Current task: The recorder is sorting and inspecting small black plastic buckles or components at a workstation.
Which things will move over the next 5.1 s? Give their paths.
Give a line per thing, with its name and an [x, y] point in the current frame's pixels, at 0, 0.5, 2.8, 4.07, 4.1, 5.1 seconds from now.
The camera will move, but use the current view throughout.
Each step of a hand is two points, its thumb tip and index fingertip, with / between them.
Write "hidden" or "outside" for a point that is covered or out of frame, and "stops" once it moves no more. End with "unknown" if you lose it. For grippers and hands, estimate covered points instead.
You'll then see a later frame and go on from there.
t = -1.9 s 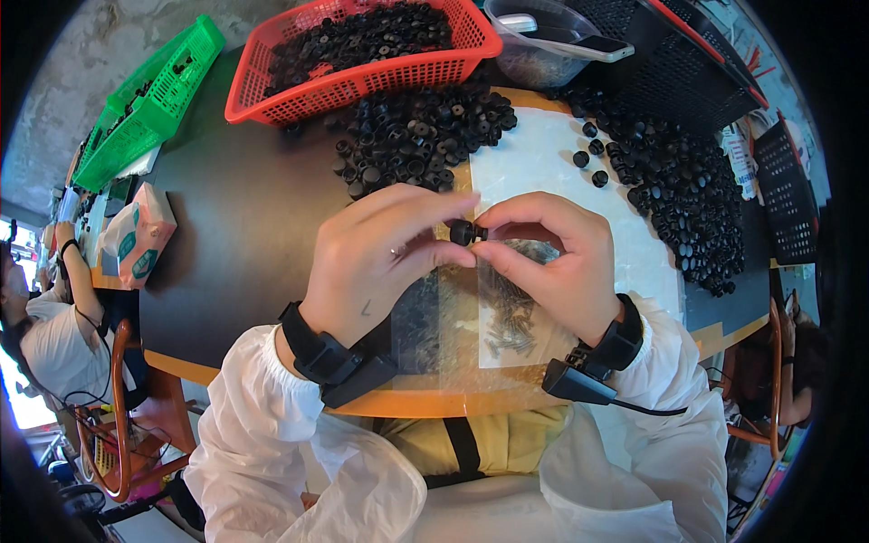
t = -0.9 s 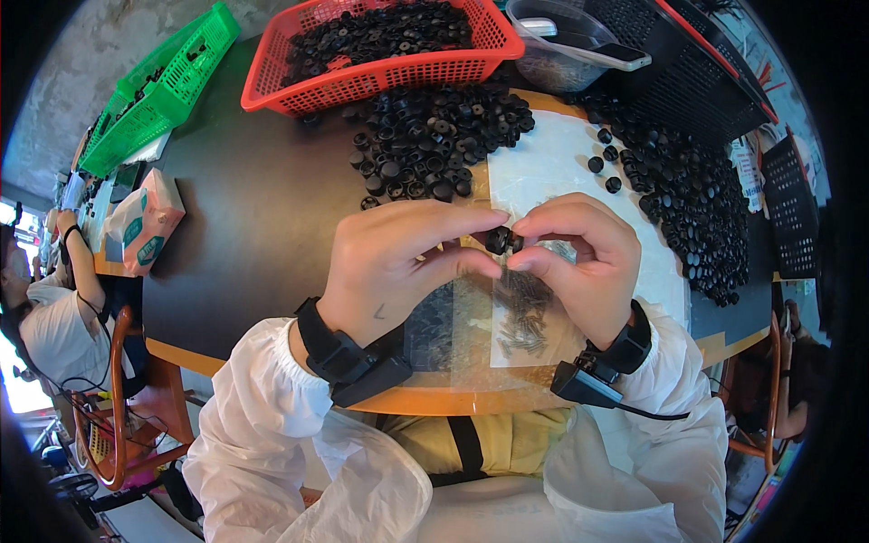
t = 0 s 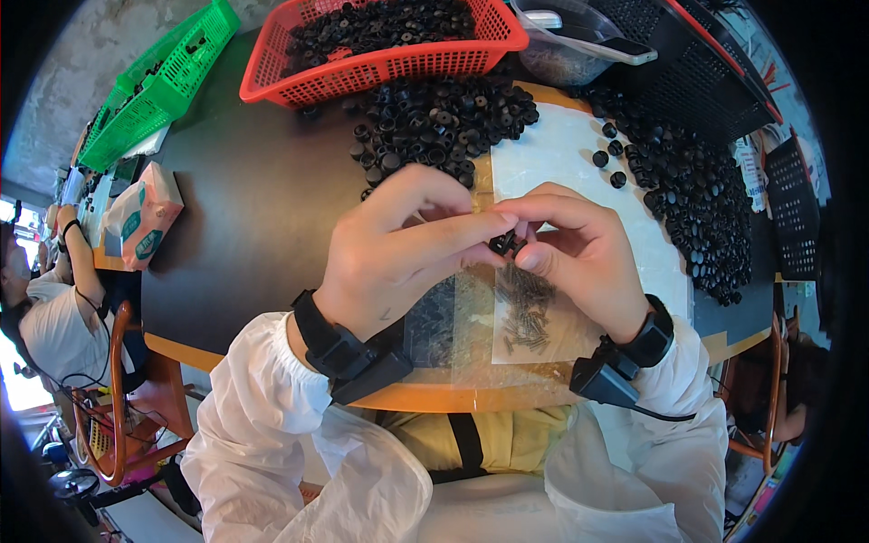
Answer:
round black plastic cap: [502, 242] [515, 275] hidden hidden hidden hidden
round black plastic cap: hidden hidden hidden [474, 187] [474, 188] [479, 207]
left hand: [484, 259]/[505, 215] [472, 271]/[509, 255] [444, 188]/[440, 162] [467, 199]/[469, 167] [467, 199]/[468, 166] [482, 228]/[491, 191]
right hand: [514, 252]/[497, 201] [518, 272]/[483, 250] [503, 280]/[487, 260] [512, 209]/[510, 196] [515, 205]/[514, 190] [499, 206]/[503, 172]

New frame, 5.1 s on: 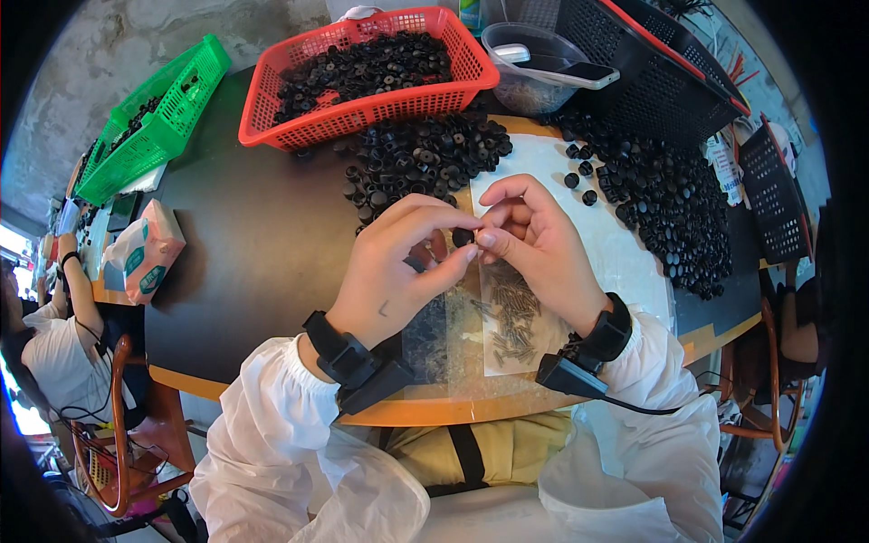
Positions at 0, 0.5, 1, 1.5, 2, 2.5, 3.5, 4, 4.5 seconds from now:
round black plastic cap: [462, 236] [457, 249] [449, 251] [452, 257] [452, 257] [452, 257] [452, 257] [452, 257] [451, 240]
small black plastic insert: hidden hidden hidden hidden [458, 208] [461, 210] [458, 224] [463, 224] [482, 234]
left hand: [466, 255]/[472, 221] [466, 262]/[469, 238] [454, 264]/[455, 234] [442, 223]/[443, 204] [454, 222]/[448, 185] [454, 223]/[450, 183] [455, 241]/[446, 181] [458, 239]/[442, 174] [468, 236]/[448, 180]
right hand: [480, 234]/[481, 203] [476, 248]/[474, 218] [490, 224]/[489, 211] [488, 217]/[488, 210] [498, 218]/[492, 206] [489, 231]/[485, 216] [490, 218]/[488, 208] [487, 229]/[486, 216] [487, 245]/[482, 207]

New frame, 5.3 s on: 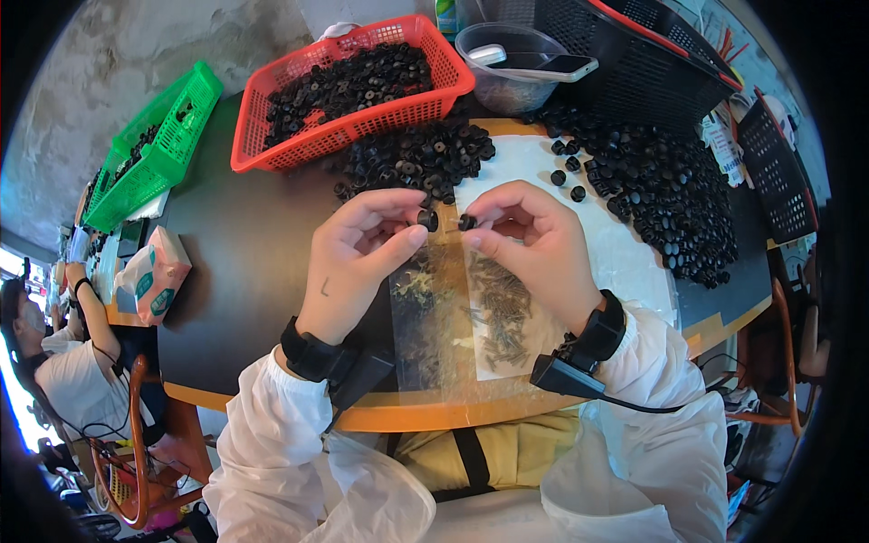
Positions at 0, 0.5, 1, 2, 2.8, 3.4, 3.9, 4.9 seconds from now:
round black plastic cap: [428, 219] [443, 241] [449, 244] [454, 252] [467, 269] [466, 298] hidden hidden
small black plastic insert: [467, 221] [461, 239] [462, 242] [468, 252] hidden hidden hidden hidden
left hand: [421, 229]/[420, 201] [433, 263]/[435, 224] [437, 265]/[440, 229] [436, 263]/[449, 234] [445, 270]/[456, 254] [452, 304]/[475, 277] [449, 297]/[475, 279] [400, 243]/[403, 221]
right hand: [473, 233]/[474, 205] [464, 254]/[464, 223] [466, 260]/[465, 230] [464, 266]/[475, 248] [464, 293]/[451, 260] [464, 324]/[469, 292] [461, 321]/[469, 292] [497, 259]/[473, 249]

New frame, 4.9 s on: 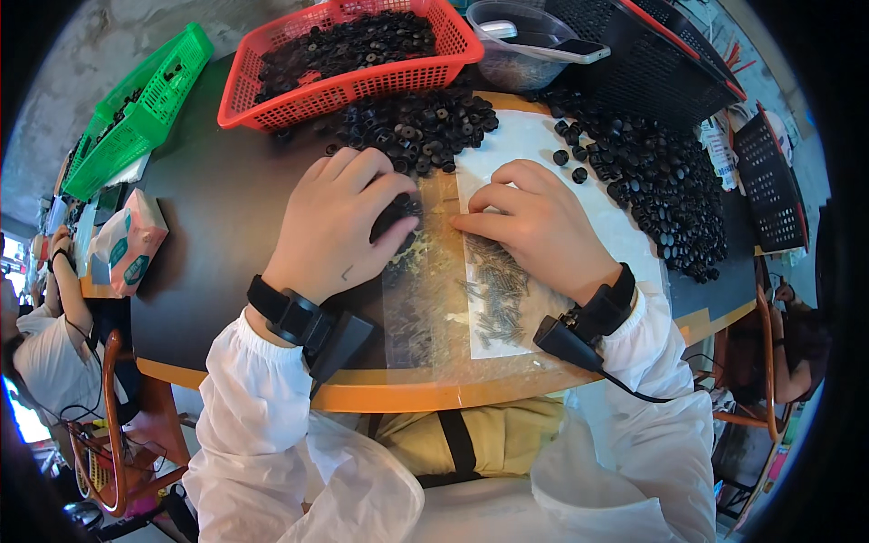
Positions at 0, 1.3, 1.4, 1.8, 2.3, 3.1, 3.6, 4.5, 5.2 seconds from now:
red plastic basket of black parts: [349, 60] [349, 60] [349, 60] [349, 60] [350, 45] [363, 64] [364, 67] [344, 47] [313, 38]
left hand: [396, 210]/[402, 187] [397, 222]/[407, 196] [400, 223]/[408, 189] [436, 143]/[423, 78] [416, 74]/[421, 60] [427, 111]/[435, 91] [438, 182]/[451, 146] [391, 57]/[395, 42] [365, 41]/[370, 25]
right hand: [495, 234]/[471, 222] [490, 219]/[485, 204] [489, 220]/[482, 204] [484, 214]/[476, 203] [497, 194]/[492, 181] [499, 186]/[494, 178] [522, 164]/[529, 153] [487, 179]/[483, 171] [435, 72]/[438, 73]

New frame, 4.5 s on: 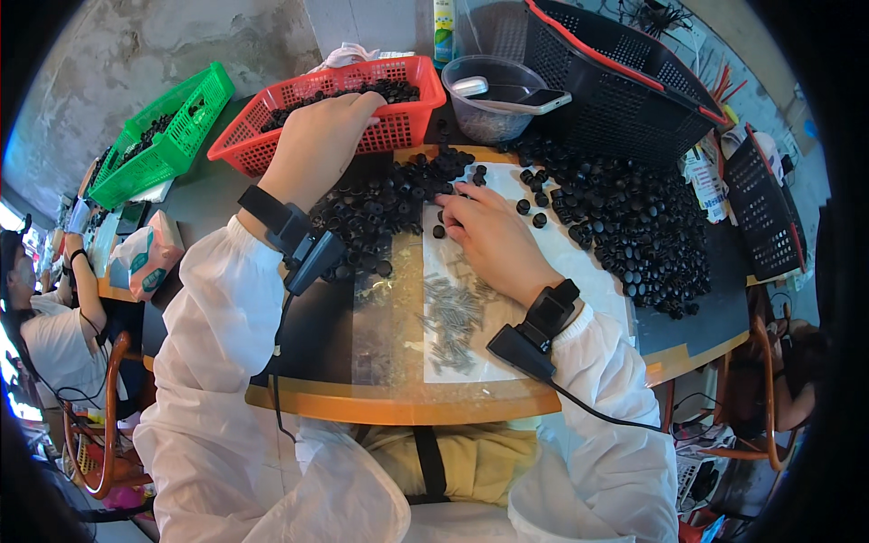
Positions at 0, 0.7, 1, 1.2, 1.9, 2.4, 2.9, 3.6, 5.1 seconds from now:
red plastic basket of black parts: [329, 111] [307, 102] [303, 105] [314, 107] [331, 113] [340, 117] [341, 124] [342, 134] [342, 134]
left hand: [369, 118]/[373, 104] [348, 104]/[352, 89] [350, 106]/[352, 92] [369, 115]/[372, 103] [390, 127]/[396, 109] [399, 140]/[412, 128] [395, 166]/[408, 143] [338, 219]/[354, 213] [410, 277]/[404, 257]
right hand: [455, 225]/[452, 218] [420, 126]/[423, 126] [411, 142]/[412, 141] [415, 163]/[417, 164] [395, 186]/[394, 182] [475, 209]/[470, 202] [520, 218]/[517, 212] [507, 171]/[507, 166] [462, 230]/[458, 218]

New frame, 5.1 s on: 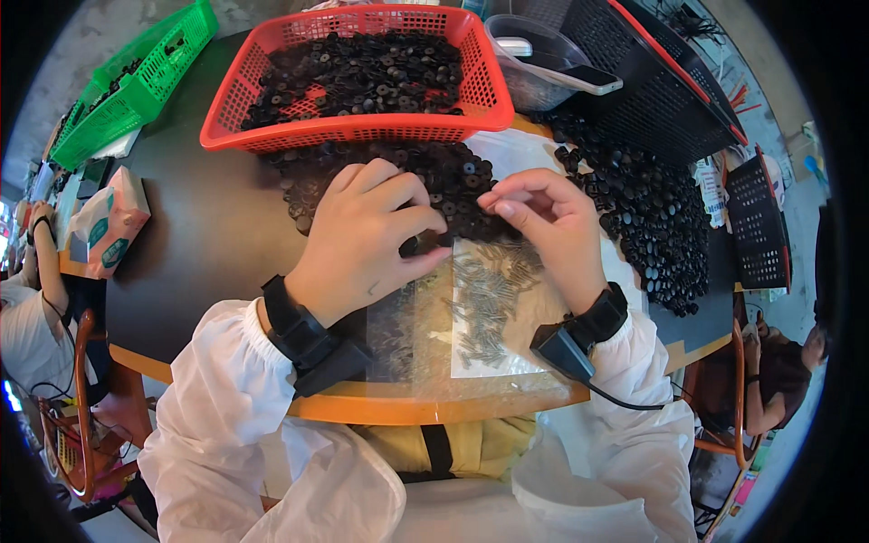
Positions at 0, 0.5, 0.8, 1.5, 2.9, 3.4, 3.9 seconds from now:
small black plastic insert: hidden [467, 232] [464, 230] [493, 218] [537, 206] [521, 217] [496, 246]
left hand: [434, 252]/[433, 229] [449, 247]/[461, 218] [454, 248]/[458, 220] [487, 247]/[500, 219] [438, 253]/[433, 222] [466, 235]/[467, 211] [445, 236]/[466, 200]
right hand: [504, 205]/[500, 190] [492, 236]/[492, 222] [486, 239]/[486, 225] [513, 224]/[513, 191] [544, 205]/[535, 200] [517, 225]/[522, 203] [492, 261]/[487, 236]

